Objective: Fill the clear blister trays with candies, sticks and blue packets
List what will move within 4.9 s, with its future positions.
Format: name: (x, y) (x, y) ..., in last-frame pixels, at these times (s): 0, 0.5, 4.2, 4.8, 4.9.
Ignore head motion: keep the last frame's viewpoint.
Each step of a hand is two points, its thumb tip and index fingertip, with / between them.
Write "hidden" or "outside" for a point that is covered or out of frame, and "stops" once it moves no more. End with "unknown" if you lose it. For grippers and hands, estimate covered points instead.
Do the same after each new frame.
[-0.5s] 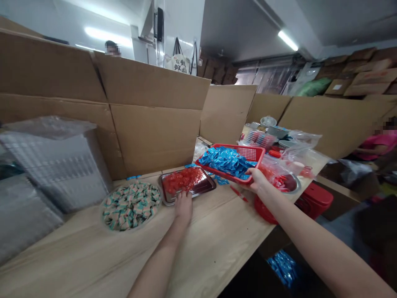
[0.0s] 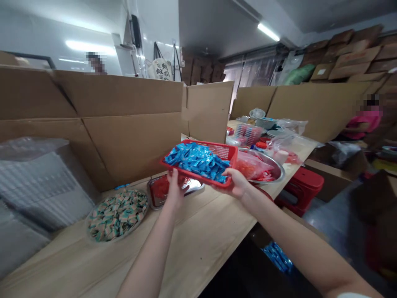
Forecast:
red plastic basket: (200, 165) (178, 193) (213, 156) (216, 148) (218, 148)
heap of blue packets: (197, 160) (167, 189) (210, 164) stops
left hand: (176, 169)/(178, 167) (157, 186)/(156, 184) unknown
right hand: (222, 175)/(218, 171) (241, 183)/(239, 179) (234, 148)/(232, 154) (239, 149)/(237, 150) (242, 147)/(239, 149)

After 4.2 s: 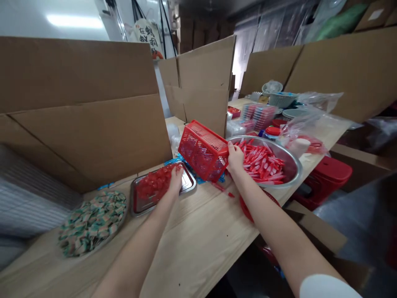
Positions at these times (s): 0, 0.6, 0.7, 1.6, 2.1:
red plastic basket: (203, 151) (211, 139) (214, 139) (294, 145) outside
right hand: (231, 141)/(229, 148) (240, 140)/(238, 142) (244, 138)/(240, 141) (312, 173)/(318, 176) outside

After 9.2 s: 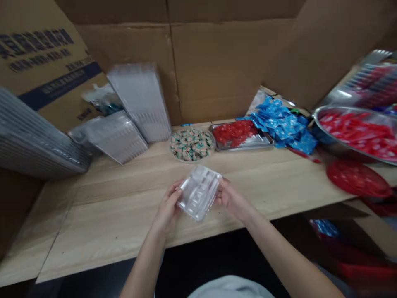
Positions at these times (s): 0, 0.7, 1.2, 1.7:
small stack of clear blister trays: (199, 192) (244, 219) (218, 192) (277, 208)
clear blister tray: hidden hidden (269, 186) (325, 167)
left hand: (180, 189)/(182, 182) (255, 223)/(225, 179) (230, 189)/(208, 164) unknown
right hand: (221, 179)/(215, 177) (263, 196)/(255, 196) (298, 173)/(292, 175) (295, 190)/(284, 192)

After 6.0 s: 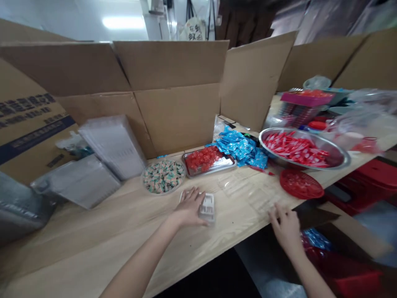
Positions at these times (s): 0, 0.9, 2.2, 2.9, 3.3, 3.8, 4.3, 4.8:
small stack of clear blister trays: (200, 207) (197, 240) (172, 234) (164, 238) (152, 236) (167, 247) (158, 261) (146, 279)
clear blister tray: hidden hidden (210, 237) (194, 224) (202, 221) (218, 213) stops
clear blister tray: hidden hidden hidden hidden hidden hidden (177, 247) (133, 217)
left hand: (209, 230)/(206, 193) (209, 228)/(193, 198) (182, 221)/(173, 203) (169, 211)/(169, 207) (157, 210)/(163, 212) (181, 242)/(170, 208) (167, 243)/(156, 210) (162, 276)/(148, 230)
right hand: (273, 210)/(276, 204) (211, 215)/(206, 216) (231, 230)/(227, 233) (224, 249)/(220, 230) (209, 235)/(202, 226) (212, 237)/(207, 234) (190, 234)/(188, 240) (166, 260)/(166, 259)

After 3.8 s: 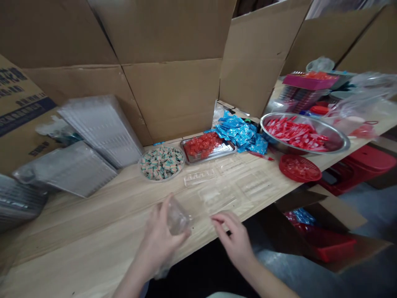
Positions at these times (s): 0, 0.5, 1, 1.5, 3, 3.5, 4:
small stack of clear blister trays: (171, 232) (162, 245) (151, 262) (119, 257) hidden hidden hidden
clear blister tray: hidden (179, 230) (132, 204) stops
clear blister tray: hidden hidden hidden hidden hidden (87, 99) (62, 99)
left hand: (184, 226)/(171, 194) (170, 228)/(156, 197) (167, 259)/(149, 217) (135, 237)/(128, 209) (104, 172)/(108, 163) (95, 109)/(91, 108) (56, 113)/(60, 119)
right hand: (215, 221)/(210, 218) (195, 219)/(192, 224) (171, 245)/(170, 243) (187, 236)/(185, 236) unknown

